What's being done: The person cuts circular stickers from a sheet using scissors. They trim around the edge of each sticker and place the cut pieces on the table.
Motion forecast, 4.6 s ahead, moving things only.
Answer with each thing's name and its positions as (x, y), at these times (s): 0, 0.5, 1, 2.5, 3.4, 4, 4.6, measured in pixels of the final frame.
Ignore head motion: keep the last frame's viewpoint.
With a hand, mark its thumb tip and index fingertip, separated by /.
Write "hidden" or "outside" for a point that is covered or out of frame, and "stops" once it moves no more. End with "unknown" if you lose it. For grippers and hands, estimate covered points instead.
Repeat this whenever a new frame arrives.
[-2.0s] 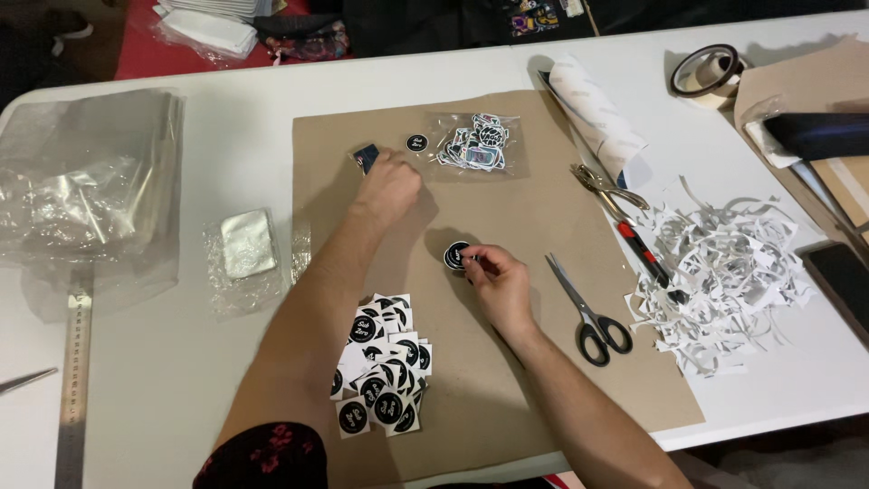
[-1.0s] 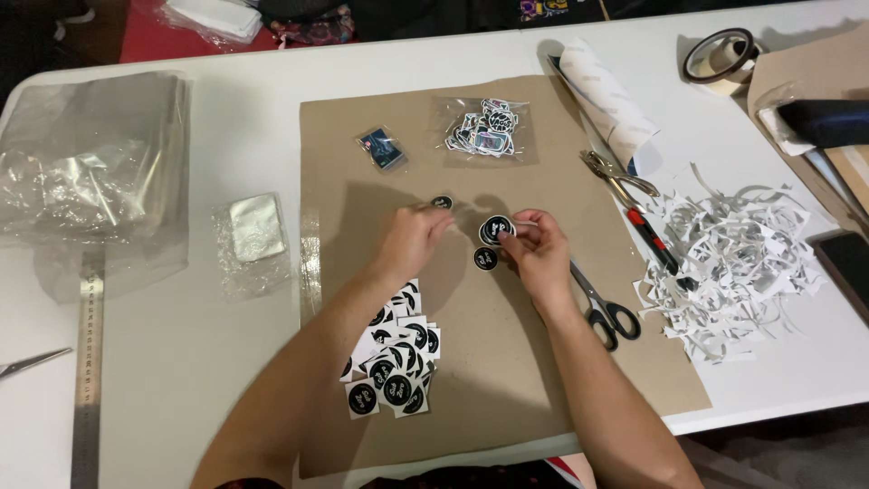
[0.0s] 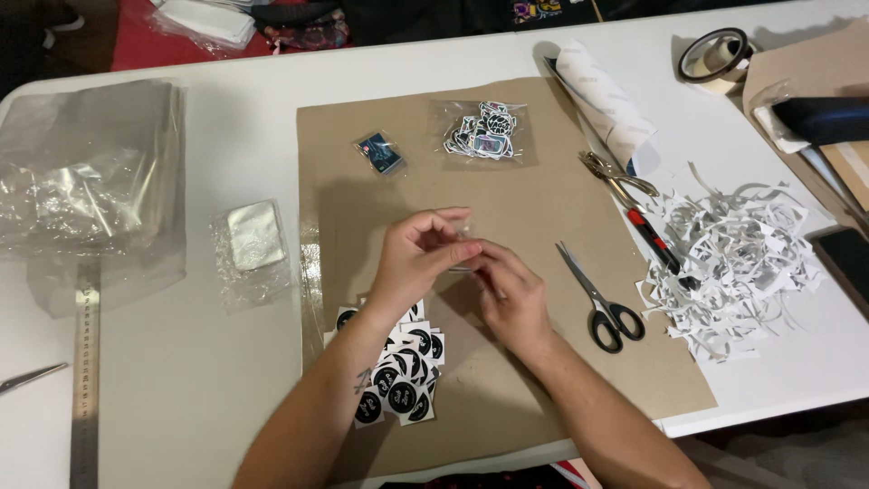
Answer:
small clear plastic sticker bag: (462, 231) (464, 247) (466, 232) (483, 247) stops
stack of round black stickers: (468, 259) (476, 262) (472, 261) (519, 250) (489, 255) (476, 255) (478, 255)
left hand: (481, 246)/(456, 242) (476, 263)/(476, 221) (473, 245)/(464, 220) (479, 253)/(479, 248) (487, 261)/(489, 248) (476, 253)/(472, 237) (478, 254)/(474, 238)
right hand: (473, 269)/(466, 265) (481, 263)/(484, 255) (481, 262)/(484, 254) (526, 246)/(529, 243) (501, 254)/(504, 254) (491, 276)/(503, 256) (493, 263)/(500, 249)

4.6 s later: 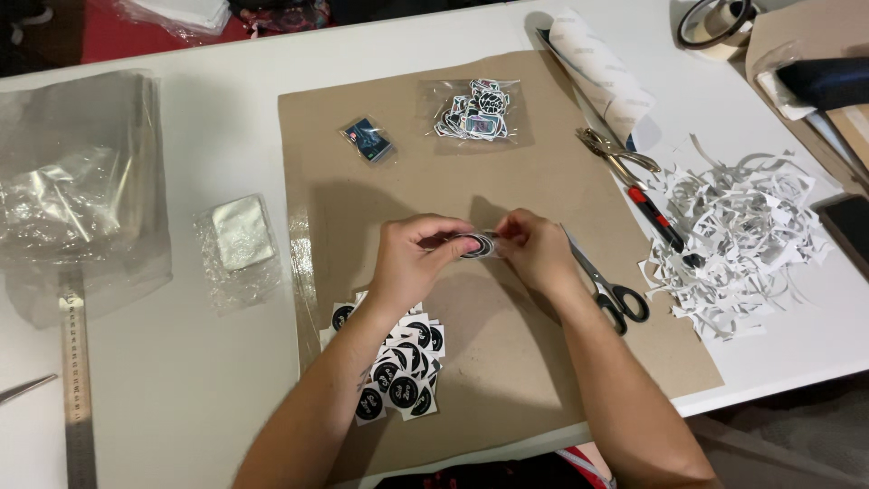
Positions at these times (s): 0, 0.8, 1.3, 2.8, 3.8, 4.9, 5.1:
small clear plastic sticker bag: (479, 242) (473, 245) (476, 247) (483, 237) (482, 230) (448, 235) (448, 235)
stack of round black stickers: (477, 244) (471, 246) (474, 248) (476, 246) (473, 239) (438, 237) (438, 237)
single round black sticker: hidden (490, 229) (483, 245) hidden hidden hidden hidden
left hand: (477, 243)/(472, 227) (482, 245)/(472, 228) (476, 240)/(471, 225) (475, 259)/(479, 238) (468, 255)/(468, 238) (386, 284)/(388, 263) (392, 336)/(393, 336)
right hand: (492, 251)/(498, 236) (497, 228)/(508, 223) (470, 250)/(476, 237) (484, 239)/(498, 199) (488, 217)/(503, 207) (510, 220)/(530, 192) (566, 283)/(590, 258)

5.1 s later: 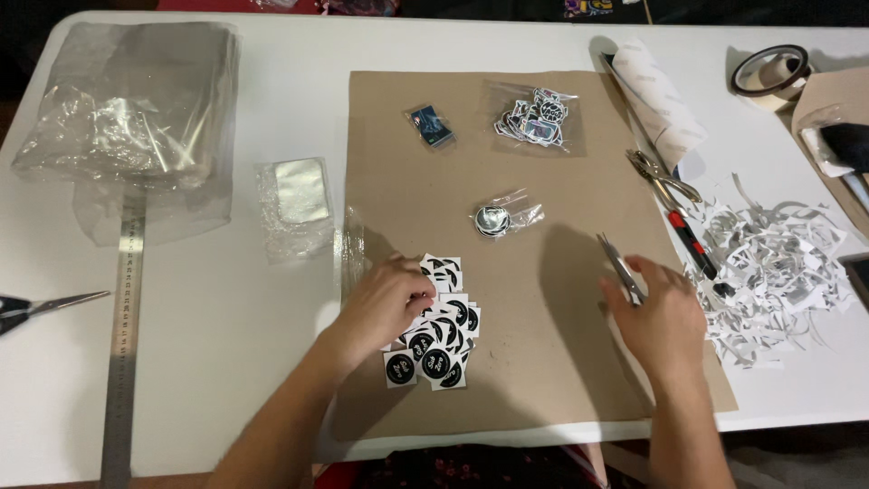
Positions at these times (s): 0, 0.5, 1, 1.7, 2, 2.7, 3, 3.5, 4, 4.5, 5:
small clear plastic sticker bag: (504, 217) (499, 204) (493, 164) stops
stack of round black stickers: (493, 219) (487, 205) (484, 163) stops
black-handled scissors: (627, 281) (627, 281) (627, 281) (642, 286) (633, 288) (637, 288) (578, 322) (590, 296) (613, 291) (596, 312) (586, 324)
black round sticker on white square backing: hidden hidden hidden hidden hidden (415, 311) (437, 306) (520, 309) (537, 301) (548, 291) (552, 309)
left hand: (432, 306)/(434, 306) (395, 346)/(397, 342) (405, 323)/(405, 312) (390, 334)/(407, 314) (384, 337)/(397, 311) (412, 311)/(408, 303) (432, 310)/(425, 307) (511, 314)/(503, 305) (550, 296)/(537, 272) (554, 290)/(541, 312) (557, 309)/(552, 317)
right hand: (604, 284)/(629, 265) (510, 254)/(492, 231) (512, 230)/(511, 231) (638, 322)/(644, 295) (645, 319)/(638, 281) (634, 326)/(635, 290) (541, 362)/(556, 339) (531, 327)/(550, 317) (541, 323)/(564, 319) (531, 363)/(543, 354) (534, 366)/(541, 370)

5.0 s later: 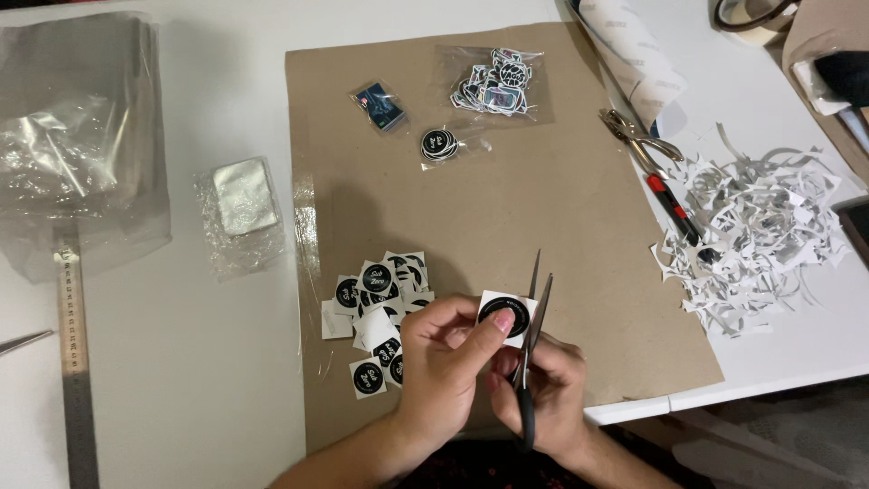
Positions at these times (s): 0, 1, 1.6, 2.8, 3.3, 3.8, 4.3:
black round sticker on white square backing: (505, 318) (503, 324) (497, 320) (490, 320) (496, 327) stops
left hand: (510, 319)/(507, 325) (508, 321)/(500, 331) (506, 320)/(503, 330) (501, 317)/(498, 321) (507, 325)/(506, 329) (507, 332)/(505, 336) (506, 334)/(494, 344)

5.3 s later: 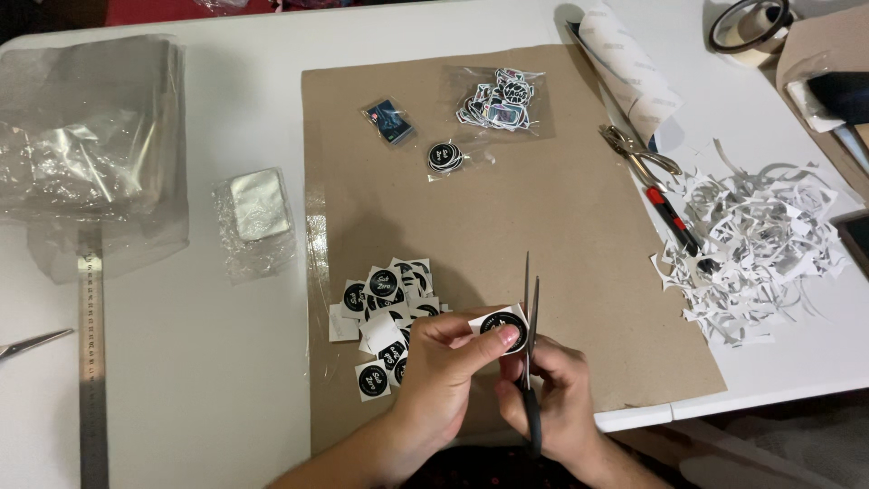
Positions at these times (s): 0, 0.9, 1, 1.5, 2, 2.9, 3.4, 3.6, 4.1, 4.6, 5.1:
left hand: (520, 331)/(515, 352) (519, 328)/(507, 344) (512, 323)/(490, 354) (511, 341)/(499, 363) (515, 343)/(438, 357) (506, 337)/(506, 351) (511, 341)/(514, 332) (513, 339)/(511, 343) (519, 342)/(518, 347) (517, 322)/(510, 334) (519, 331)/(504, 349)
right hand: (497, 381)/(514, 384) (501, 385)/(522, 388) (496, 383)/(515, 386) (491, 389)/(511, 395) (498, 393)/(518, 397) (490, 390)/(510, 396) (500, 394)/(520, 399) (501, 393)/(519, 399) (507, 394)/(526, 396) (507, 381)/(527, 385) (509, 387)/(530, 391)

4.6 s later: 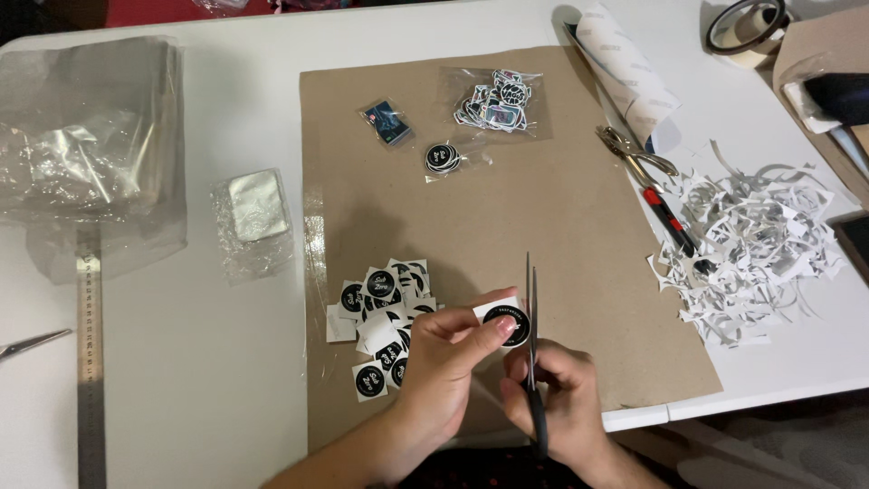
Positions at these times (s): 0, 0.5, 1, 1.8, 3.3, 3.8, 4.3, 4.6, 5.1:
black-handled scissors: (532, 356) (531, 362) (531, 363) (540, 358) (542, 371) (549, 364) (538, 366) (537, 374) (535, 376)
black round sticker on white square backing: (505, 325) (505, 334) (505, 335) (515, 322) (519, 348) (522, 335) (513, 347) (508, 353) (506, 345)
left hand: (511, 323)/(505, 336) (513, 332)/(499, 350) (515, 334)/(502, 345) (525, 329)/(526, 319) (538, 355)/(526, 365) (536, 344)/(536, 327) (527, 353)/(525, 349) (526, 361)/(524, 355) (517, 359)/(511, 360)
right hand: (503, 382)/(522, 386) (505, 389)/(525, 393) (505, 389)/(525, 393) (510, 385)/(529, 389) (515, 398)/(536, 405) (519, 392)/(538, 397) (514, 398)/(524, 401) (511, 402)/(527, 410) (507, 402)/(528, 407)

